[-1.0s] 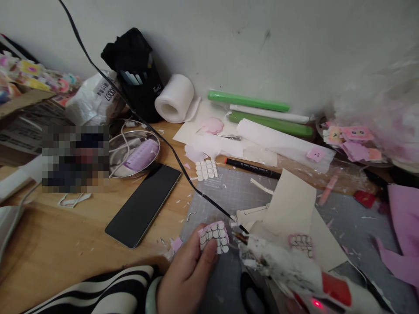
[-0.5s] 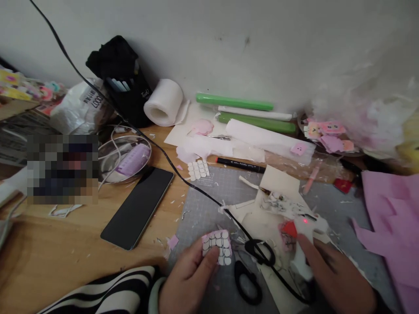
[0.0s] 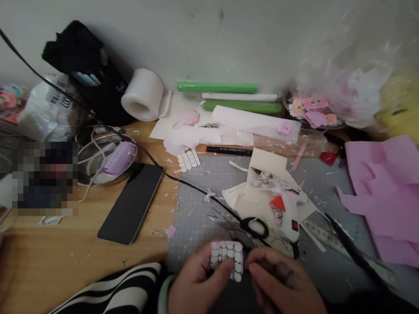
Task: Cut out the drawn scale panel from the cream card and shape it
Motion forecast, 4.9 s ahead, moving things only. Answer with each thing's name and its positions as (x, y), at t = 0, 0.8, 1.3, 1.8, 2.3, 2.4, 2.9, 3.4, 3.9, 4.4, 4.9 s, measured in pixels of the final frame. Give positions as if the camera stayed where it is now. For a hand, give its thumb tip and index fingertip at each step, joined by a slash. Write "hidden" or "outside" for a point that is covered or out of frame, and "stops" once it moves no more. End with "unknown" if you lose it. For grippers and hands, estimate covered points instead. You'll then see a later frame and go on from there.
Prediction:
pink and white scale-patterned panel: (228, 258) (230, 266) (231, 268) (232, 271) (229, 267) (229, 267) (231, 270) (228, 266) (230, 269) (233, 273) (230, 273)
left hand: (231, 259)/(236, 251) (233, 269)/(238, 267) (234, 269)/(240, 270) (237, 275)/(240, 285) (233, 265)/(237, 265) (234, 266)/(238, 267) (236, 268)/(236, 283) (236, 264)/(235, 272) (234, 268)/(236, 272) (240, 269)/(237, 290) (242, 262)/(237, 286)

